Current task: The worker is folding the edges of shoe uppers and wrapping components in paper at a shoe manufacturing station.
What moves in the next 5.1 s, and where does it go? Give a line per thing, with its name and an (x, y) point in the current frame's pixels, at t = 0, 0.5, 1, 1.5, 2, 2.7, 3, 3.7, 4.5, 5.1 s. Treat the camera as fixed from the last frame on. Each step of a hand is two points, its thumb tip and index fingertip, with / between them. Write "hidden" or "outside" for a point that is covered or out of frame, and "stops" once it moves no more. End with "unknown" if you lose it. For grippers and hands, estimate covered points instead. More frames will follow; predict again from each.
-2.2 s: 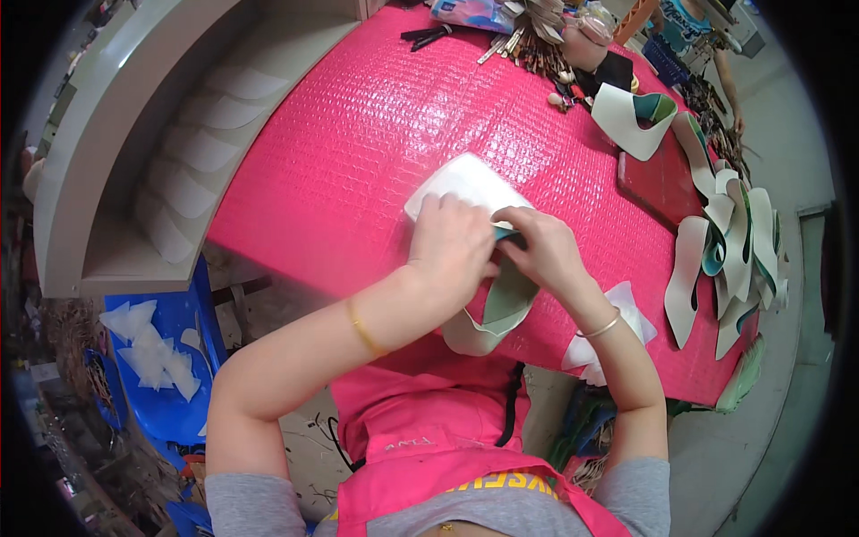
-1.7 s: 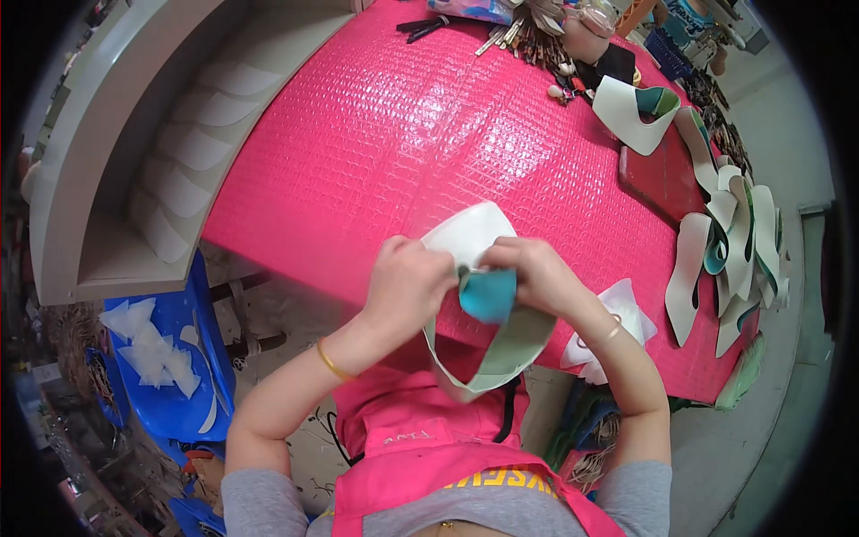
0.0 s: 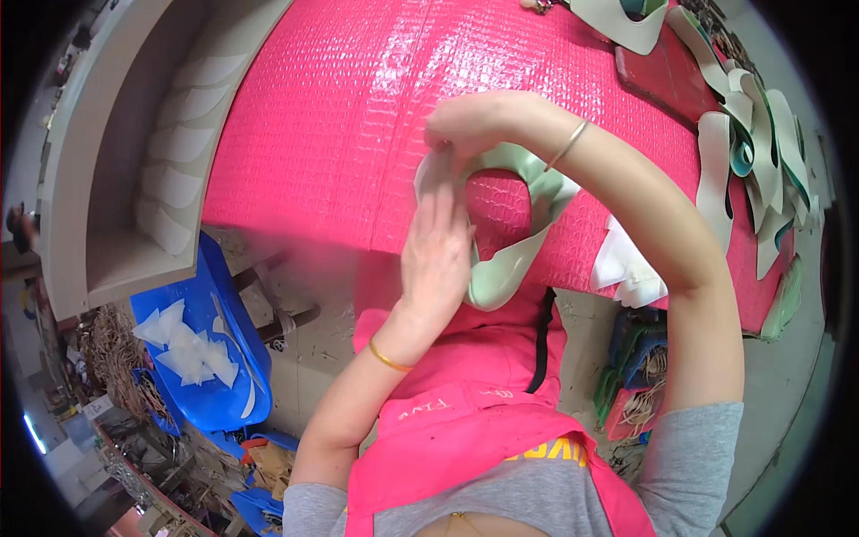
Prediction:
mint green shoe upper: (499, 215) (503, 217) (509, 209) (537, 214) (531, 222) (532, 224) (535, 222) (549, 207) (525, 223) (527, 203)
left hand: (467, 229)/(460, 189) (471, 206)/(469, 169) (483, 190)/(489, 156) (596, 325)/(583, 320) (493, 256)/(496, 215) (509, 231)/(509, 189) (514, 217)/(513, 180) (531, 185)/(530, 152) (546, 145)/(546, 135) (498, 218)/(497, 177)
right hand: (455, 167)/(452, 158) (471, 156)/(467, 136) (492, 150)/(507, 131) (523, 181)/(506, 163) (503, 181)/(496, 161) (501, 169)/(498, 150) (515, 165)/(512, 144) (577, 202)/(579, 181) (544, 215)/(542, 186) (524, 150)/(540, 142)

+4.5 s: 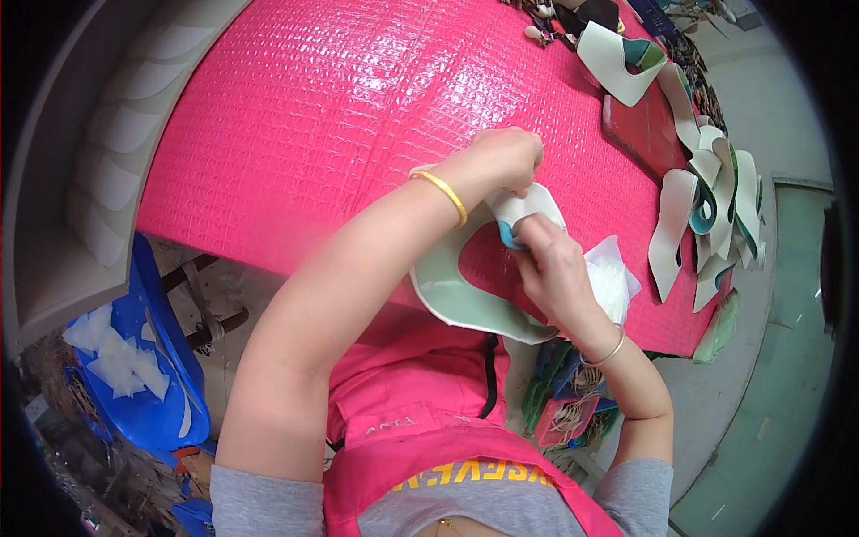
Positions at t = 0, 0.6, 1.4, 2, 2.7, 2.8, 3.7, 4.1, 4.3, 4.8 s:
mint green shoe upper: (490, 262) (496, 244) (503, 242) (506, 243) (484, 255) (483, 254) (477, 252) (479, 252) (480, 248) (493, 240)
left hand: (521, 186)/(521, 175) (465, 256)/(472, 216) (490, 234)/(501, 202) (493, 240)/(513, 212) (491, 246)/(516, 217) (491, 248)/(519, 217) (487, 245)/(512, 207) (482, 246)/(505, 208) (473, 249)/(497, 209) (451, 128)/(439, 104)
right hand: (512, 258)/(515, 230) (500, 190)/(517, 183) (518, 202)/(528, 177) (532, 217)/(531, 187) (532, 306)/(524, 256) (532, 295)/(519, 244) (498, 311)/(507, 253) (508, 298)/(519, 239) (506, 289)/(519, 231) (515, 193)/(514, 157)

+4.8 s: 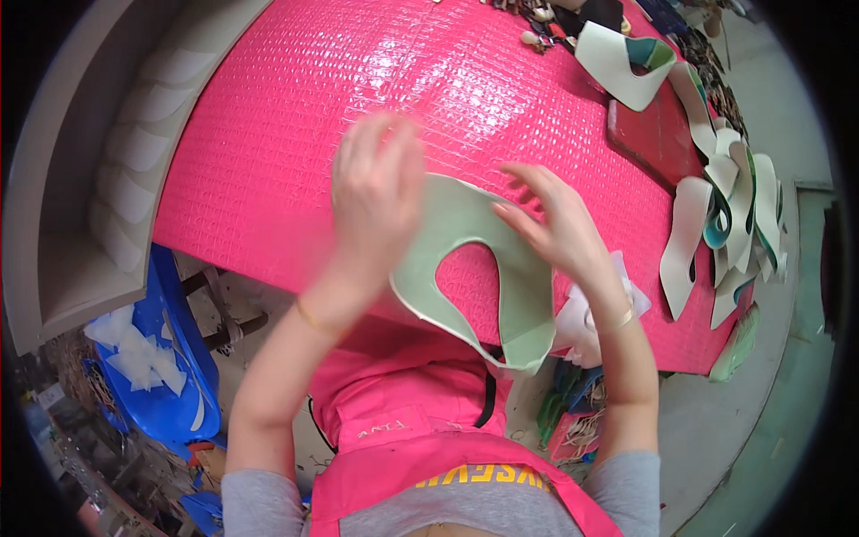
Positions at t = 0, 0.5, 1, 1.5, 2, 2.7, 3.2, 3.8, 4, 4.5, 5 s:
mint green shoe upper: (472, 262) (425, 235) (411, 223) (395, 235) (409, 219) (420, 214) (415, 216) (415, 217) (418, 222) (444, 135) (375, 181)
left hand: (424, 148)/(414, 122) (355, 298)/(368, 253) (340, 266)/(355, 244) (307, 275)/(308, 268) (395, 290)/(409, 267) (441, 285)/(438, 254) (421, 314)/(434, 295) (324, 266)/(343, 244) (341, 271)/(362, 247) (447, 190)/(452, 157) (338, 158)/(356, 148)
right hand: (505, 208)/(504, 170) (558, 193)/(548, 169) (445, 313)/(424, 254) (362, 296)/(358, 234) (466, 285)/(445, 256) (464, 278)/(461, 267) (452, 287)/(433, 246) (361, 332)/(355, 249) (443, 322)/(425, 269) (674, 247)/(676, 188) (370, 230)/(406, 239)

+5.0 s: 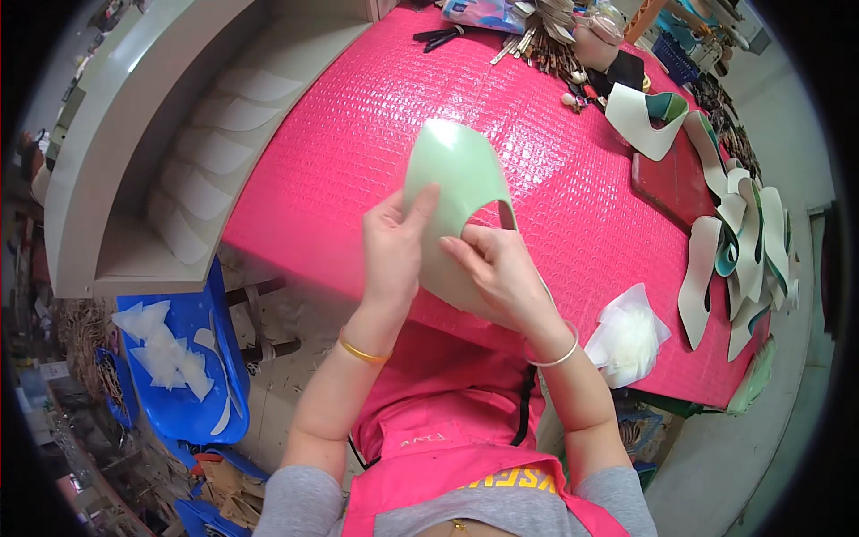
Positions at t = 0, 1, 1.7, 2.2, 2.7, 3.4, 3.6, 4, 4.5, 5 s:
mint green shoe upper: (459, 208) (521, 250) (580, 280) (724, 342) (739, 358) stops
white shoe upper with teal lining: (646, 121) (646, 121) (646, 121) (646, 121) (646, 121) (653, 203) (611, 243) (582, 248) (547, 309) (522, 248)
left hand: (433, 186)/(444, 182) (519, 174)/(528, 179) (500, 344)/(495, 339) (617, 371)/(630, 358) (543, 265)/(550, 263) (589, 210)/(550, 139) (568, 164)/(554, 129) (586, 294)/(581, 221) (486, 304)/(524, 235) (624, 309)/(645, 276)
right hand: (447, 248)/(473, 260) (581, 267)/(601, 231) (601, 211)/(591, 213) (673, 394)/(677, 385) (687, 190)/(695, 166) (690, 201)/(674, 226) (645, 236)/(628, 274) (586, 289)/(569, 260) (602, 328)/(581, 296) (648, 323)/(648, 303)

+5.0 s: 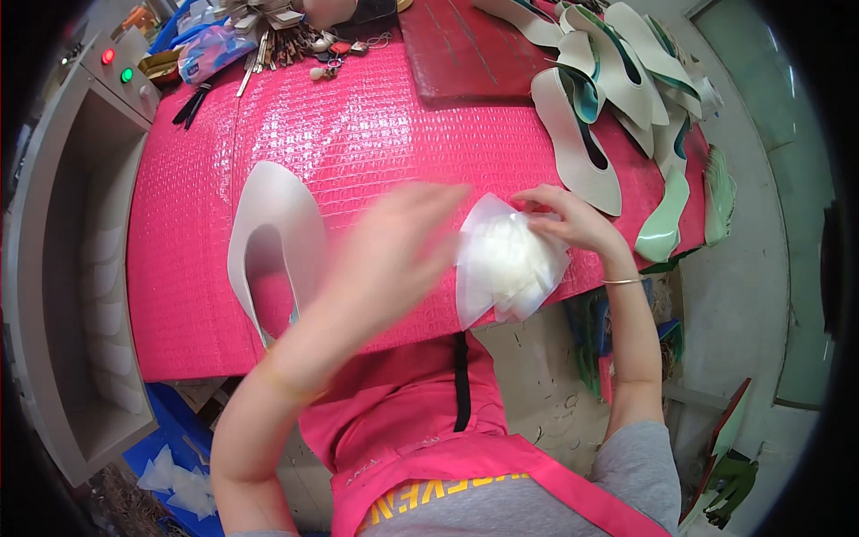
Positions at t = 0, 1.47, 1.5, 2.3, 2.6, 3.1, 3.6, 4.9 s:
stack of thin white sheets: (510, 259) (442, 171) stops
translucent white triangular sheet: hidden (486, 250) (485, 250) (456, 229) (452, 231) (484, 211) (444, 219) (465, 200)
left hand: (451, 244)/(456, 191) (469, 264)/(468, 258) (471, 264)/(471, 262) (420, 238)/(401, 230) (449, 242)/(449, 253) (454, 237)/(458, 255) (420, 201)/(429, 223) (462, 204)/(467, 200)
right hand: (533, 221)/(522, 201) (477, 249)/(475, 250) (477, 248)/(475, 248) (465, 223)/(466, 224) (456, 221)/(458, 221) (494, 179)/(494, 184) (450, 220)/(461, 213) (474, 279)/(473, 241)

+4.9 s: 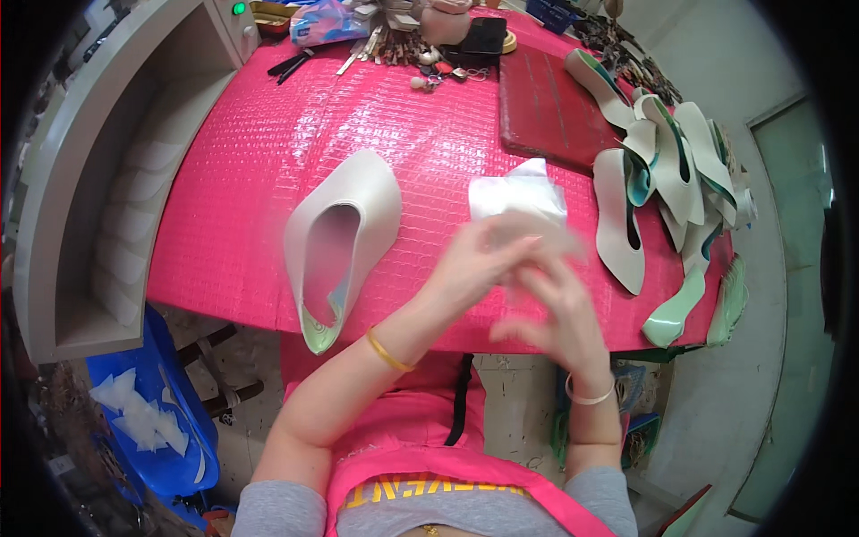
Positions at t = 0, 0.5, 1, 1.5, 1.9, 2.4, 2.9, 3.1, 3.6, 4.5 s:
white shoe upper with teal lining: (341, 244) (357, 247) (470, 291) (384, 335) (384, 344) (385, 344) (383, 338) (387, 339) (385, 336) (342, 211)
translucent white triangular sheet: (530, 239) (512, 243) (606, 340) (466, 312) (368, 297) (369, 293) (363, 284) (364, 289) (377, 286) (287, 160)
left hand: (528, 241)/(528, 241) (346, 177)/(316, 194) (461, 308)/(482, 238) (349, 310)/(350, 280) (347, 293)/(348, 308) (349, 288)/(340, 304) (346, 289)/(335, 299) (333, 311)/(324, 316) (384, 319)/(389, 287) (185, 155)/(187, 157)
right hand: (517, 305)/(528, 273) (500, 220)/(474, 232) (566, 318)/(549, 326) (453, 292)/(432, 298) (400, 289)/(402, 303) (403, 284)/(412, 298) (361, 364)/(347, 310) (366, 366)/(345, 308) (431, 358)/(426, 310) (391, 163)/(391, 137)

